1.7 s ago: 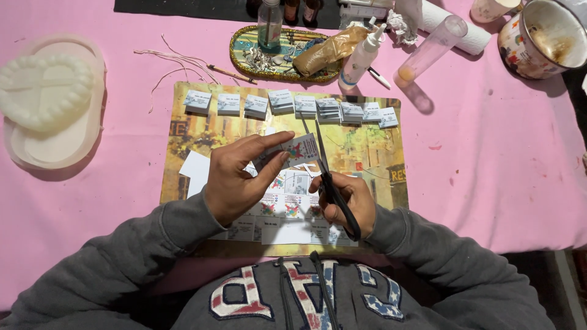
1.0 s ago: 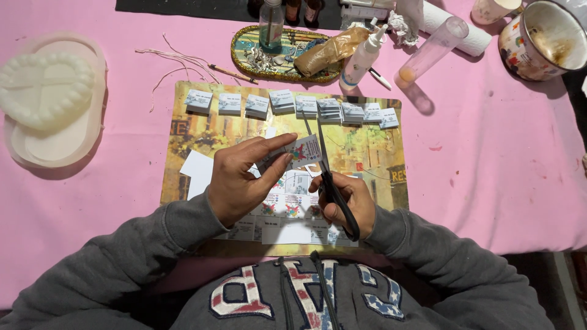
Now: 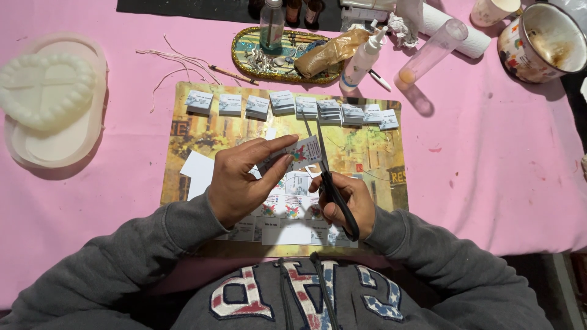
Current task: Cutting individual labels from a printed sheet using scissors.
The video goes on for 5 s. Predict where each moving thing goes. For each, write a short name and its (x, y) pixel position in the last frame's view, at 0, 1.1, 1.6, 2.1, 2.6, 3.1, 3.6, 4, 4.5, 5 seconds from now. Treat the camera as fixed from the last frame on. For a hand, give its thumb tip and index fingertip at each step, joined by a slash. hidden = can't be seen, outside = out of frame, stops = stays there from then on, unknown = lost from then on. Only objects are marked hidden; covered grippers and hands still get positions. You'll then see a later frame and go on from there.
black-handled scissors: (330, 185) (329, 182) (329, 182) (329, 182) (358, 168) (327, 205) (331, 207) stops
small printed paper label: (296, 154) (296, 154) (296, 153) (297, 154) (287, 146) (299, 154) (299, 156) (303, 154) stops
left hand: (289, 162)/(295, 136) (288, 161)/(295, 135) (288, 161)/(294, 136) (289, 162)/(295, 136) (281, 153)/(278, 132) (283, 152)/(289, 142) (283, 151)/(293, 144) (288, 155)/(295, 142) (291, 164)/(294, 149) (294, 168)/(292, 149)
right hand: (331, 211)/(314, 191) (322, 207)/(319, 193) (318, 206)/(319, 194) (314, 208)/(320, 198) (346, 195)/(353, 174) (354, 215)/(335, 190) (341, 211)/(319, 156) (311, 157)/(327, 131) (319, 145)/(313, 137) (307, 170)/(306, 149)

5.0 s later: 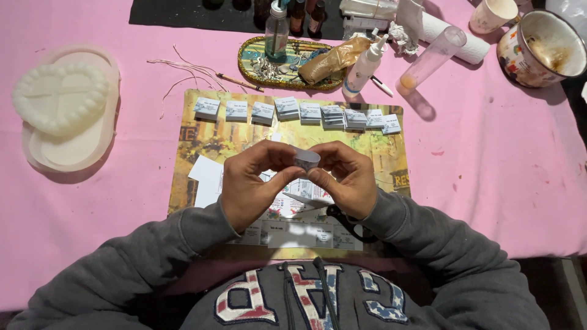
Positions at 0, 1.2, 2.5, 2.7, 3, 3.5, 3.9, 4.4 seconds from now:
small printed paper label: (307, 159) (310, 168) stops
left hand: (298, 172)/(296, 154) (298, 175)/(302, 164) (297, 174)/(304, 164) (298, 175)/(305, 166) stops
right hand: (311, 174)/(309, 154) (321, 166)/(316, 154) (319, 170)/(315, 150) (318, 169)/(314, 155) (318, 170)/(314, 158) (321, 169)/(314, 158) (324, 170)/(317, 162) (322, 171)/(317, 164)

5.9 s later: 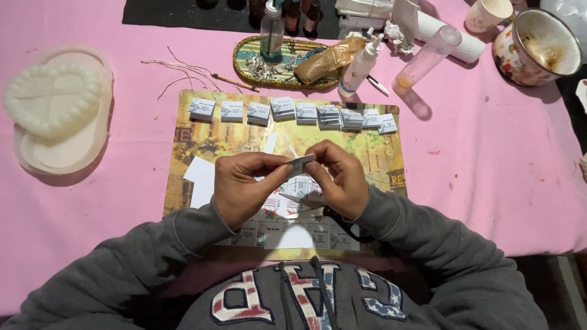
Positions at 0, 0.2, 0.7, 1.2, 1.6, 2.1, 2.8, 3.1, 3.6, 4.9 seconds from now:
small printed paper label: (300, 166) (300, 166) (297, 167) (303, 196) (305, 201) (308, 209) (311, 216) (309, 217) hidden (335, 166)
left hand: (288, 171)/(288, 163) (288, 171)/(288, 163) (292, 177)/(291, 164) (294, 203)/(293, 198) (288, 201)/(284, 192) (301, 215)/(303, 210) (303, 220)/(300, 217) (305, 227)/(302, 222) (297, 225)/(294, 224) (326, 127)/(326, 104)
right hand: (309, 166)/(309, 162) (312, 168)/(316, 173) (311, 168)/(312, 163) (318, 200)/(309, 193) (332, 201)/(321, 193) (318, 212)/(315, 204) (325, 218)/(322, 204) (320, 222)/(315, 213) (332, 219)/(329, 205) (338, 167)/(338, 153)

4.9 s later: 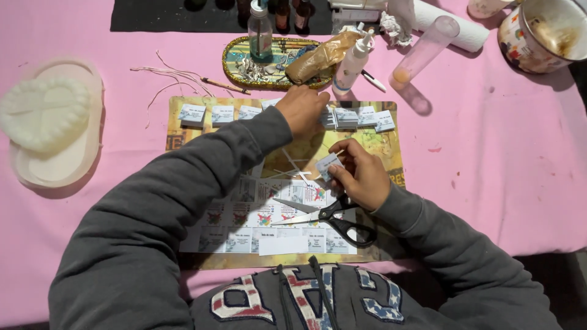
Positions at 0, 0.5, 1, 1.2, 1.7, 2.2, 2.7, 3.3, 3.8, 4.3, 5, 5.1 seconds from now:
black-handled scissors: (326, 215) (326, 215) (326, 215) (326, 215) (326, 215) (326, 215) (326, 215) (335, 196) (346, 190) (344, 188) (344, 194) (344, 196)
small printed paper label: (329, 167) (348, 135) (333, 109) (334, 107) (333, 108) hidden hidden hidden hidden hidden hidden hidden
blank white paper rectangle: (283, 245) (283, 245) (283, 245) (283, 245) (283, 245) (283, 245) (283, 245) hidden hidden hidden (289, 258) (290, 264)
left hand: (321, 128)/(319, 106) (320, 106)/(314, 107) (321, 103)/(315, 106) (321, 104)/(315, 107) (319, 107)/(313, 109) (314, 108)/(312, 110) (263, 197)/(264, 163) (268, 214)/(274, 201) (280, 209)/(283, 183) (297, 251)/(298, 212) (269, 266)/(286, 246) (268, 271)/(286, 251)
right hand: (332, 168)/(332, 154) (355, 140)/(357, 132) (347, 104)/(346, 96) (347, 105)/(348, 98) (355, 117)/(345, 106) (350, 117)/(348, 108) (332, 232)/(322, 201) (342, 207)/(342, 193) (352, 202)/(348, 187) (352, 199)/(345, 184) (352, 204)/(343, 189) (352, 206)/(342, 192)

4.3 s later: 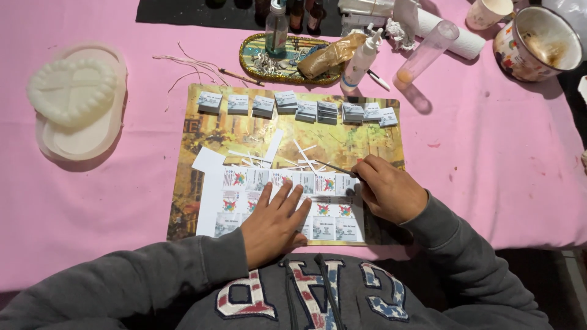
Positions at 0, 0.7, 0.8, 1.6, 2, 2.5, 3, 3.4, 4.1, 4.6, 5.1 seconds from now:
black-handled scissors: (357, 176) (356, 183) (356, 185) (354, 181) (355, 172) (358, 157) (389, 175) stops
printed label sheet: (281, 204) (281, 204) (281, 204) (281, 204) (281, 204) (281, 204) (281, 195) (280, 170) (325, 112) (331, 105) (337, 90)
blank white paper rectangle: hidden (297, 244) (299, 250) (287, 248) (273, 188) (235, 133) (225, 143) stops
pile of thin white paper trimmings: (295, 160) (295, 160) (295, 160) (295, 160) (295, 160) (295, 160) (295, 160) (295, 160) (295, 160) (252, 172) (246, 169)
left hand: (304, 239)/(306, 200) (275, 252)/(292, 233) (273, 257)/(293, 238) (267, 258)/(276, 240) (270, 192)/(269, 182) (249, 163)/(253, 145) (251, 209)/(254, 155) (256, 144)/(252, 135) (196, 139)/(201, 126) (322, 214)/(322, 166) (327, 192)/(308, 142)
right hand: (363, 188)/(356, 173) (362, 194)/(354, 178) (362, 196)/(353, 181) (361, 191)/(354, 174) (358, 185)/(357, 172) (363, 164)/(361, 149) (332, 213)/(335, 162) (348, 172)/(352, 150) (442, 116)/(436, 108) (444, 117)/(444, 117) (451, 112)/(452, 109)

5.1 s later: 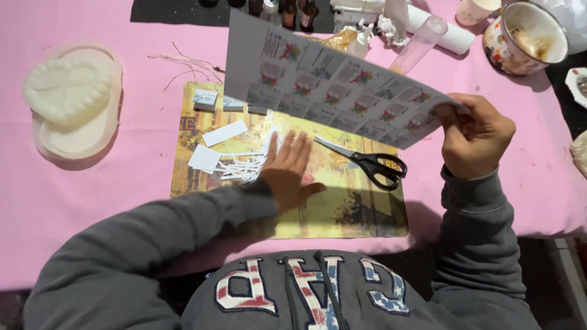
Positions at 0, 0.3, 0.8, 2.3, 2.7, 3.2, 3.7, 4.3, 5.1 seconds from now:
black-handled scissors: (360, 159) (360, 159) (360, 159) (360, 159) (360, 159) (360, 159) (360, 159) (360, 159) (379, 165)
printed label sheet: (330, 84) (321, 125) (305, 128) (176, 68) (193, 71) (212, 75) (225, 78) (231, 79) (286, 86)
pile of thin white paper trimmings: (243, 167) (249, 172) (262, 182) (253, 167) (254, 173) (254, 173) (254, 173) (235, 175) (248, 191)
left hand: (324, 189)/(305, 139) (290, 174)/(280, 145) (247, 132)/(255, 121) (137, 93)/(136, 81) (146, 101)/(150, 87) (156, 106)/(162, 93) (162, 111)/(174, 95) (171, 106)/(178, 93) (243, 121)/(248, 110)
right hand: (445, 106)/(445, 103) (440, 108)/(436, 97) (401, 78)/(403, 55) (289, 194)/(297, 146) (309, 185)/(317, 143) (307, 201)/(326, 160) (343, 208)/(375, 173) (248, 202)/(252, 155) (364, 182)/(371, 161)

